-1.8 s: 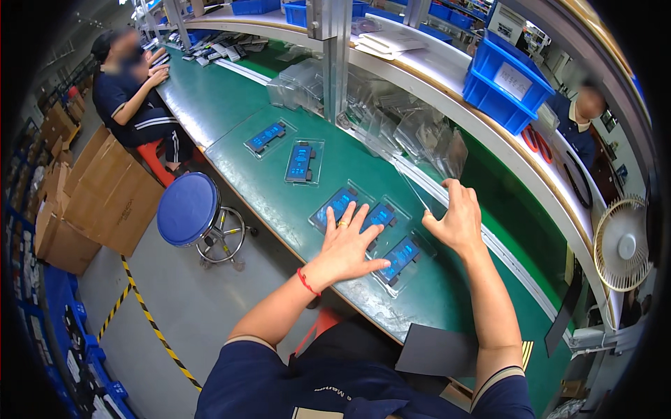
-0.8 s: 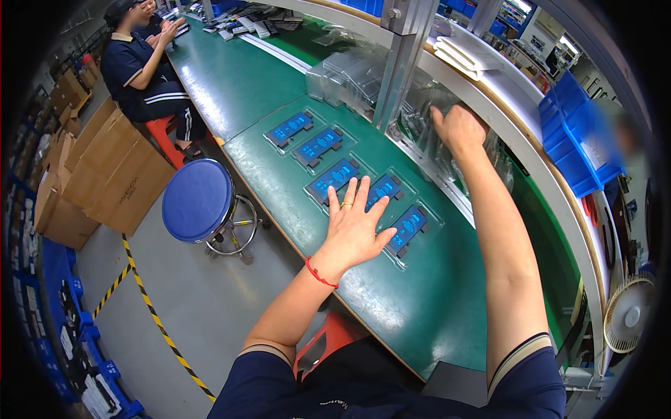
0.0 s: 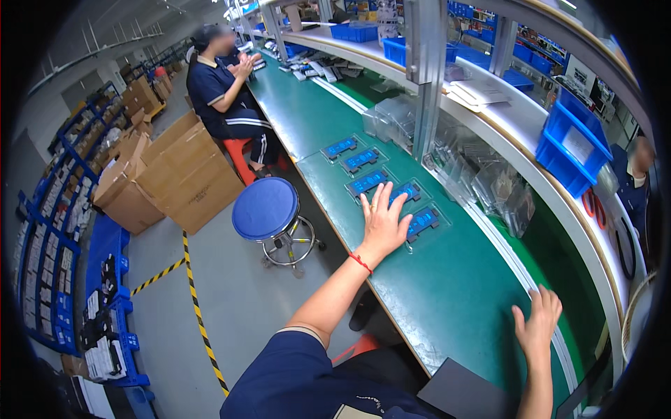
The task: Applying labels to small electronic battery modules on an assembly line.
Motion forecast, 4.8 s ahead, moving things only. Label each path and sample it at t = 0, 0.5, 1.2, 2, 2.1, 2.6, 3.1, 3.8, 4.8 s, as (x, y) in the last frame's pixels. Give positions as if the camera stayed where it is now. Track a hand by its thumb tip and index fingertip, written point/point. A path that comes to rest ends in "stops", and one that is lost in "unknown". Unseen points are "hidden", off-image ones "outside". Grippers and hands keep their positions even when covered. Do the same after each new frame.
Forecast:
left hand: (410, 219)/(405, 198) (513, 359)/(524, 346) (505, 365)/(519, 354) unknown
right hand: (519, 312)/(535, 291) (532, 334)/(547, 322) (535, 341)/(550, 329) (535, 342)/(548, 330) (535, 342)/(549, 330) (595, 373)/(579, 343) unknown

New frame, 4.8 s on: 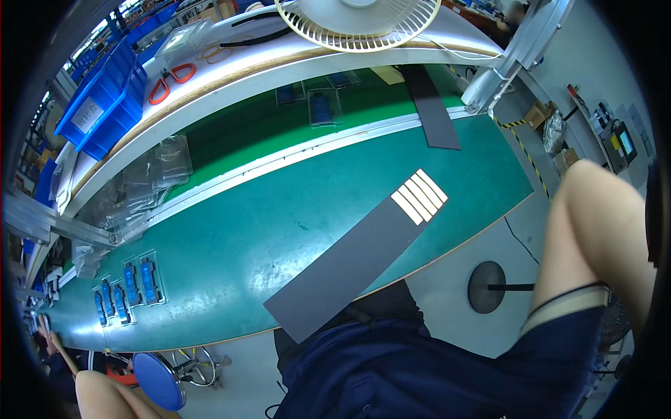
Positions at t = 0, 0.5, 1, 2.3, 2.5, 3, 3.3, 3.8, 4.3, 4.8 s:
long black foam pad sheet: (362, 259) (362, 259) (362, 259) (362, 259) (362, 259) (362, 259) (362, 259) (359, 264) (367, 263) (353, 270)
blue battery in clear tray: (322, 108) (322, 108) (322, 108) (258, 138) (254, 141) (251, 230) (257, 236) (258, 244) stops

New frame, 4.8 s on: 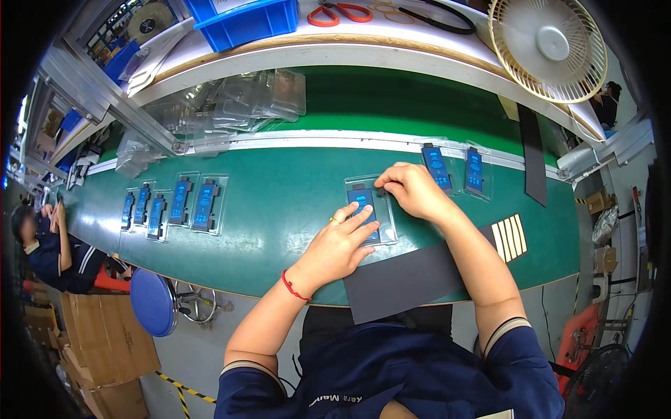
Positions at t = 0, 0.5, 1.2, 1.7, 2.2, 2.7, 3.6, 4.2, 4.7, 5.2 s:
blue battery in clear tray: (365, 213) (363, 212) (368, 214) (368, 214) (368, 214) (368, 214) (362, 214) (361, 215) (360, 215) (342, 204)
left hand: (370, 252)/(377, 226) (369, 252)/(376, 226) (398, 281)/(407, 244) (401, 316)/(422, 279) unknown
right hand: (388, 185)/(380, 183) (373, 197)/(369, 187) (484, 257)/(492, 227) (488, 255)/(487, 243) (500, 250)/(489, 247) (492, 233)/(495, 228) (388, 220)/(383, 217) (380, 231)/(382, 224) (383, 228)/(384, 227) (450, 229)/(452, 222)

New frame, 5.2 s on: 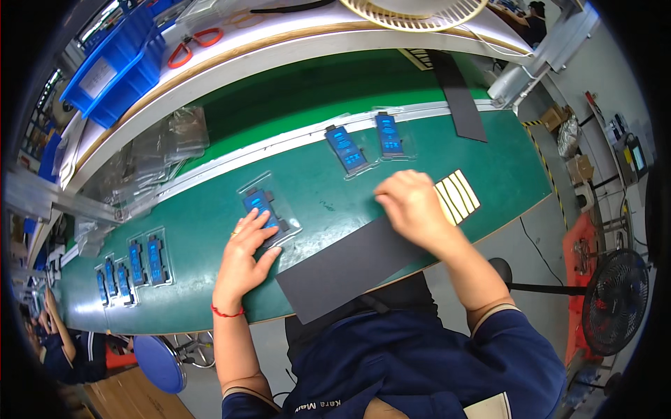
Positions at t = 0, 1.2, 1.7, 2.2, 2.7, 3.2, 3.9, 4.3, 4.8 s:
blue battery in clear tray: (265, 216) (261, 215) (261, 215) (261, 215) (261, 215) (261, 215) (261, 215) (261, 215) (232, 221)
blue battery in clear tray: (347, 149) (328, 192) (327, 192) (327, 192) (327, 192) (328, 192) (329, 192) (329, 192) (270, 197)
blue battery in clear tray: (389, 134) (389, 134) (389, 134) (389, 134) (389, 134) (389, 134) (389, 134) (389, 134) (378, 143)
left hand: (277, 249)/(276, 230) (334, 228)/(342, 206) (337, 229)/(342, 207) (337, 229)/(342, 207) (335, 229)/(340, 207) (335, 229)/(340, 208) (335, 226)/(341, 207) (336, 226)/(342, 207) (296, 217)/(283, 210)
right hand: (383, 203)/(381, 195) (370, 175)/(373, 171) (345, 164)/(342, 163) (341, 169)/(337, 163) (402, 168)/(403, 164) (420, 212)/(410, 199) (366, 192)/(357, 191) (352, 206)/(350, 196) (370, 171)/(377, 144)

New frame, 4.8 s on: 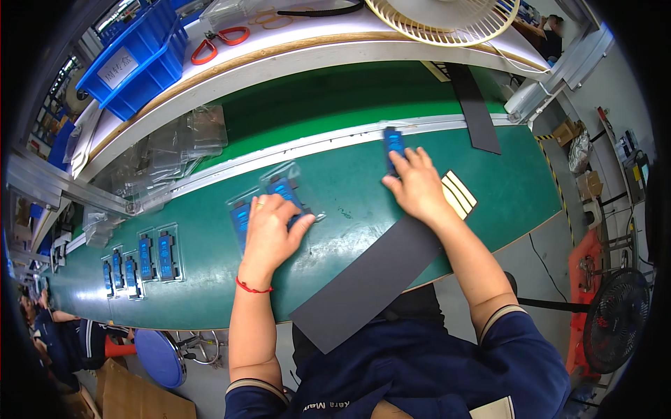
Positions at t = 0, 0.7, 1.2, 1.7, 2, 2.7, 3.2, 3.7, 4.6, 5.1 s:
blue battery in clear tray: (247, 223) (228, 241) stops
blue battery in clear tray: (287, 201) (279, 209) (279, 209) (279, 209) (279, 209) (279, 209) (279, 209) (279, 209) (279, 209) (218, 230)
blue battery in clear tray: (395, 152) (342, 200) (342, 202) (341, 201) (340, 201) (340, 201) (338, 203) (340, 202) (299, 220) (251, 229)
left hand: (311, 222)/(299, 214) (345, 236)/(350, 206) (348, 236)/(354, 212) unknown
right hand: (387, 180)/(395, 153) (441, 229)/(435, 219) (411, 194)/(413, 189) (356, 173)/(347, 170) (353, 177)/(347, 170) (440, 234)/(434, 223) (440, 232)/(438, 221) (368, 206)/(362, 205) (362, 208)/(366, 196) (387, 124)/(389, 112)

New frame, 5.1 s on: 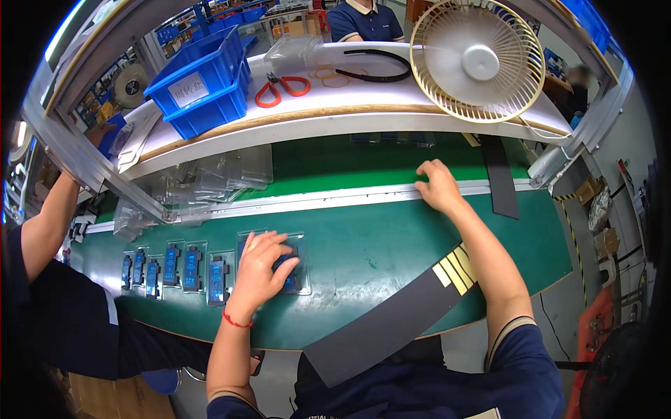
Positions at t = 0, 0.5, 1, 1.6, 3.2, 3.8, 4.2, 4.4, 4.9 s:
blue battery in clear tray: (362, 138) (361, 147) (361, 156) (367, 247) hidden (361, 252) stops
blue battery in clear tray: (390, 136) (395, 147) (400, 158) (414, 212) stops
blue battery in clear tray: (418, 138) (425, 148) (430, 157) (454, 212) stops
left hand: (297, 260)/(290, 253) (365, 156)/(367, 145) (368, 180)/(368, 176) (365, 283)/(373, 262) unknown
right hand: (418, 185)/(421, 174) (407, 139)/(402, 123) (422, 173)/(418, 170) (456, 262)/(453, 255) (374, 228)/(372, 222) (454, 281)/(453, 271) (463, 298)/(461, 287) (453, 286)/(457, 278) (382, 258)/(378, 255)

